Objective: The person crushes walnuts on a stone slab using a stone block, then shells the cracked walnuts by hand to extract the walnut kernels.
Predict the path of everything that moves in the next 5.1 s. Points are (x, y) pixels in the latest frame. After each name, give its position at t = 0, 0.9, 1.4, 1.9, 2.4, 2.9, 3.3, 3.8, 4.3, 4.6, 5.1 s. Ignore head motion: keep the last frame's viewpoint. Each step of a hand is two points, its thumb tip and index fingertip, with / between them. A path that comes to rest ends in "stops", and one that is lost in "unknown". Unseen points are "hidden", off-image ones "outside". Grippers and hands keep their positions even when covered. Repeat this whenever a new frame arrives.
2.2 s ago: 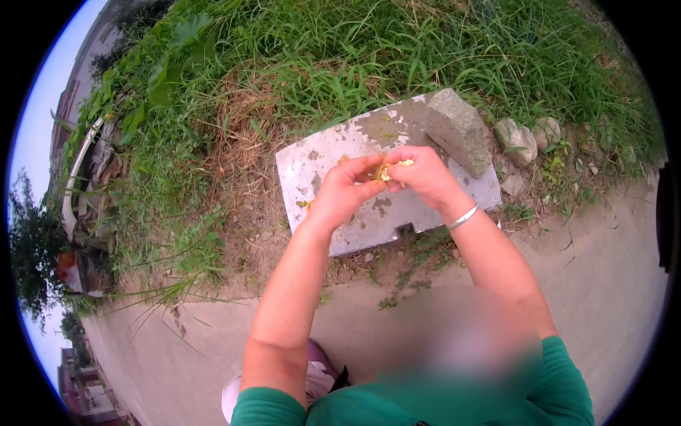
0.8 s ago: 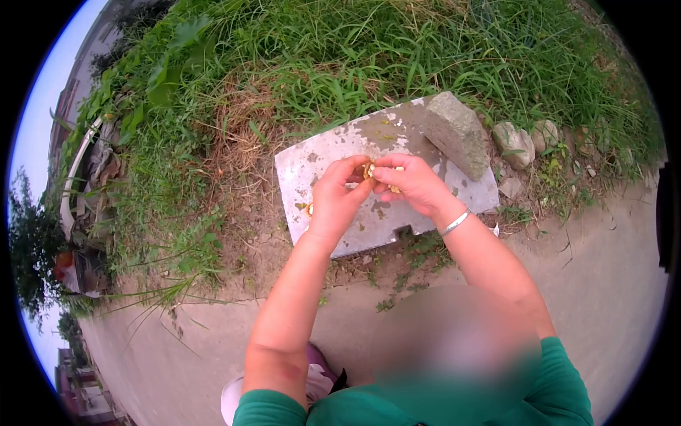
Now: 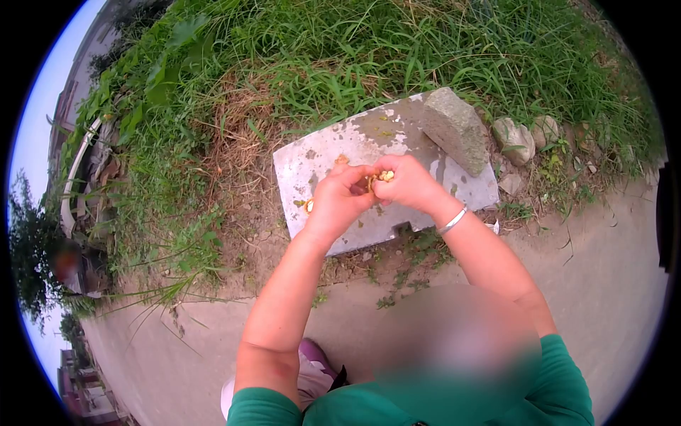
cracked walnut shell piece: (368, 183) (368, 182) (369, 183) (359, 163) (295, 119) hidden hidden hidden hidden hidden hidden
handful of walnut kernels: (387, 176) (394, 179) (390, 177) (397, 177) (395, 167) (372, 179) (367, 192) (362, 189) (357, 197) (358, 200) (363, 196)
left hand: (375, 196)/(373, 173) (376, 198)/(375, 175) (379, 198)/(379, 176) (358, 174)/(355, 155) (297, 132)/(298, 127) (319, 219)/(309, 208) (314, 219)/(297, 202) (312, 219)/(299, 209) (306, 221)/(296, 212) (311, 216)/(303, 218) (319, 205)/(305, 203)
right hand: (374, 185)/(370, 180) (372, 180)/(370, 183) (374, 184)/(369, 183) (390, 165)/(379, 158) (395, 147)/(382, 151) (363, 158)/(355, 162) (357, 162)/(345, 179) (353, 172)/(342, 173) (347, 180)/(337, 184) (347, 179)/(339, 188) (353, 173)/(343, 178)

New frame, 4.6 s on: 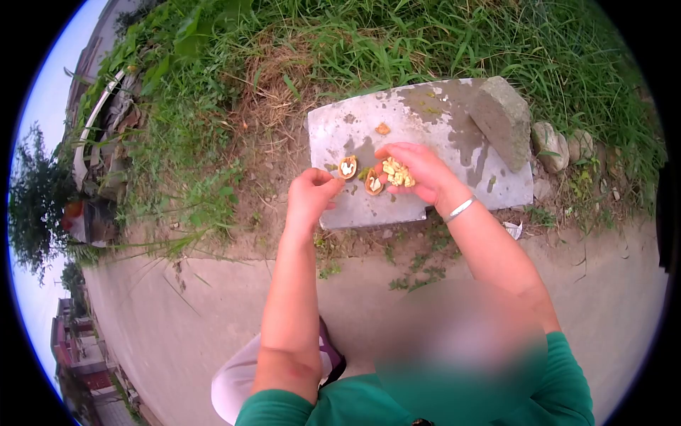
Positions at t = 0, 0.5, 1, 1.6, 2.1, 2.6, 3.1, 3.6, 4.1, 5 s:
handful of walnut kernels: (398, 173) (404, 169) (408, 171) (416, 173) (415, 170) (410, 165) (424, 169) stops
walnut half in shell: (348, 167) (353, 169) (385, 147) (392, 153) (394, 151) (390, 139) (396, 147) (395, 150) (395, 152) (398, 145)
left hand: (344, 181)/(334, 183) (352, 172)/(337, 168) (387, 154)/(379, 140) (387, 156)/(388, 147) (389, 151)/(392, 144) (393, 144)/(394, 137) (395, 147)/(402, 135) (396, 151)/(403, 137) (395, 151)/(405, 138) (397, 143)/(407, 132)
right hand: (390, 148)/(379, 156) (397, 143)/(385, 147) (390, 147)/(385, 147) (401, 146)/(393, 152) (404, 144)/(396, 148) (399, 135)/(393, 142) (406, 148)/(400, 152) (406, 150)/(401, 155) (407, 151)/(398, 153) (411, 145)/(404, 148)

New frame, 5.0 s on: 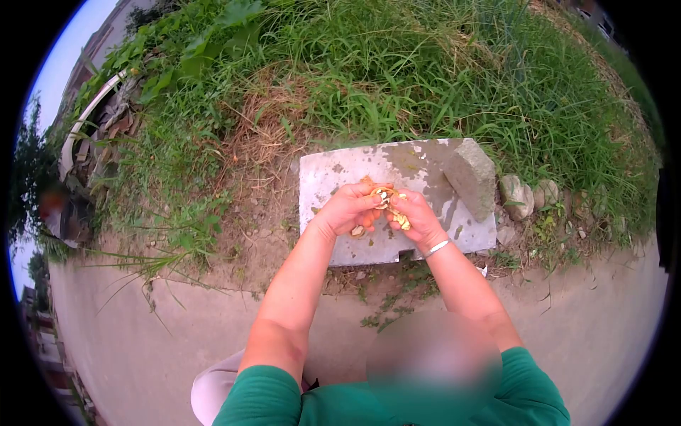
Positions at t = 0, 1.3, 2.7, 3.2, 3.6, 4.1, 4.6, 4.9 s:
handful of walnut kernels: (400, 217) (401, 213) (405, 202) (405, 204) (408, 209) (399, 199) (438, 185) (451, 179)
walnut half in shell: (382, 197) (383, 188) (385, 183) (386, 188) (373, 183) (376, 182) (340, 113) hidden
left hand: (382, 195)/(390, 186) (376, 187)/(390, 177) (378, 191)/(387, 174) (383, 196)/(385, 183) (369, 185)/(371, 176) (376, 185)/(372, 176) (361, 146)/(367, 137) (388, 149)/(397, 136)
right hand: (392, 197)/(386, 199) (400, 189)/(387, 188) (391, 188)/(388, 176) (391, 192)/(384, 181) (395, 193)/(385, 186) (399, 173)/(385, 174) (447, 167)/(431, 162) (463, 163)/(446, 155)

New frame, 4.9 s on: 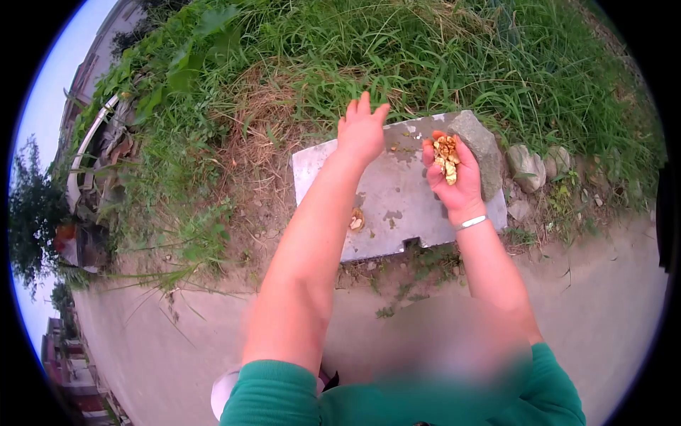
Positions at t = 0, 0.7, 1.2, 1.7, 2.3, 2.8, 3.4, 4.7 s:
handful of walnut kernels: (447, 159) (428, 175) (404, 195) (399, 200) (395, 210) (391, 213) (400, 215) (406, 196)
walnut half in shell: (355, 220) (355, 220) (356, 220) (359, 205) (362, 194) (362, 197) (369, 201) hidden
left hand: (377, 134)/(385, 119) (333, 172)/(341, 156) (354, 221)/(355, 205) (362, 216)/(356, 198) (362, 204)/(357, 186) (361, 205)/(361, 188) (365, 206)/(368, 190) (373, 180)/(373, 163)
right hand: (458, 139)/(438, 133) (430, 156)/(420, 154) (400, 178)/(391, 171) (394, 184)/(386, 174) (378, 194)/(373, 188) (370, 203)/(367, 196) (380, 198)/(376, 198) (397, 170)/(393, 173)

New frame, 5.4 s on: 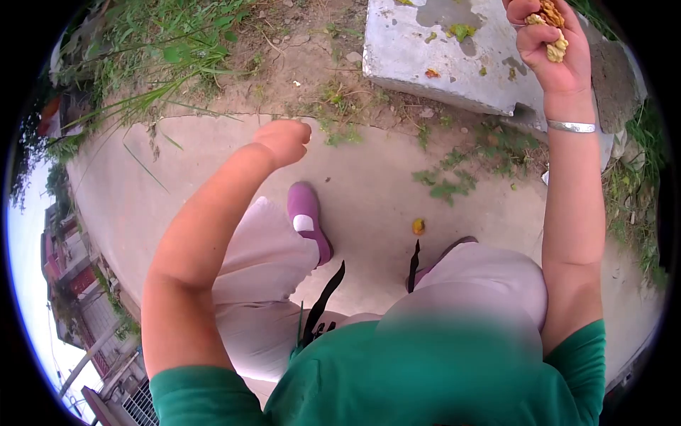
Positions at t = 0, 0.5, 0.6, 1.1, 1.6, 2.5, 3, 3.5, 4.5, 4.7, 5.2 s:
handful of walnut kernels: (551, 30) (550, 46) (553, 51) (562, 49) (577, 60) (542, 64) (546, 71) (552, 73) (548, 66) (544, 68) (558, 73)
walnut half in shell: (418, 226) (418, 226) (418, 226) (446, 167) (494, 3) (500, 1) (513, 18) (518, 25) outside outside (530, 21)
left hand: (300, 147)/(302, 140) (384, 200)/(387, 195) (399, 216)/(404, 211) (427, 231)/(432, 224) outside (504, 4)/outside (518, 27)/(512, 2) (523, 29)/(524, 16) outside outside (530, 25)/(520, 17)
right hand: outside outside outside (570, 18)/(541, 3) (583, 30)/(565, 23) (531, 21)/(521, 16) (531, 27)/(522, 23) (538, 36)/(528, 26) (540, 26)/(524, 22) (537, 24)/(519, 18) (552, 31)/(537, 24)

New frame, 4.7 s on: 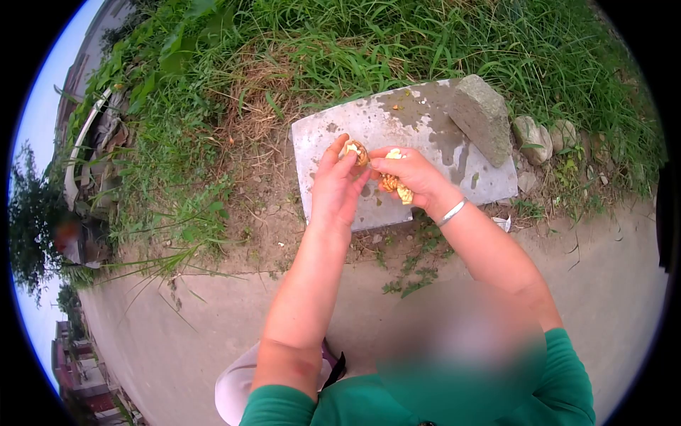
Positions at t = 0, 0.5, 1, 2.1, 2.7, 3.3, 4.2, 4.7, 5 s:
handful of walnut kernels: (396, 182) (404, 179) (409, 179) (418, 164) (405, 180) (410, 181) (403, 185) stops
walnut half in shell: (354, 152) (373, 158) (383, 168) (372, 154) (375, 165) (378, 168) (370, 175) (375, 176) (373, 180)
left hand: (352, 153)/(352, 142) (370, 165)/(368, 159) (386, 181)/(373, 181) (376, 166)/(374, 153) (378, 174)/(378, 151) (381, 180)/(382, 158) (373, 186)/(375, 163) (374, 187)/(378, 166) (373, 191)/(375, 170)
right hand: (375, 159)/(369, 159) (383, 157)/(379, 155) (391, 150)/(384, 155) (405, 137)/(400, 138) (385, 156)/(383, 155) (384, 166)/(382, 166) (375, 173)/(375, 168) stops

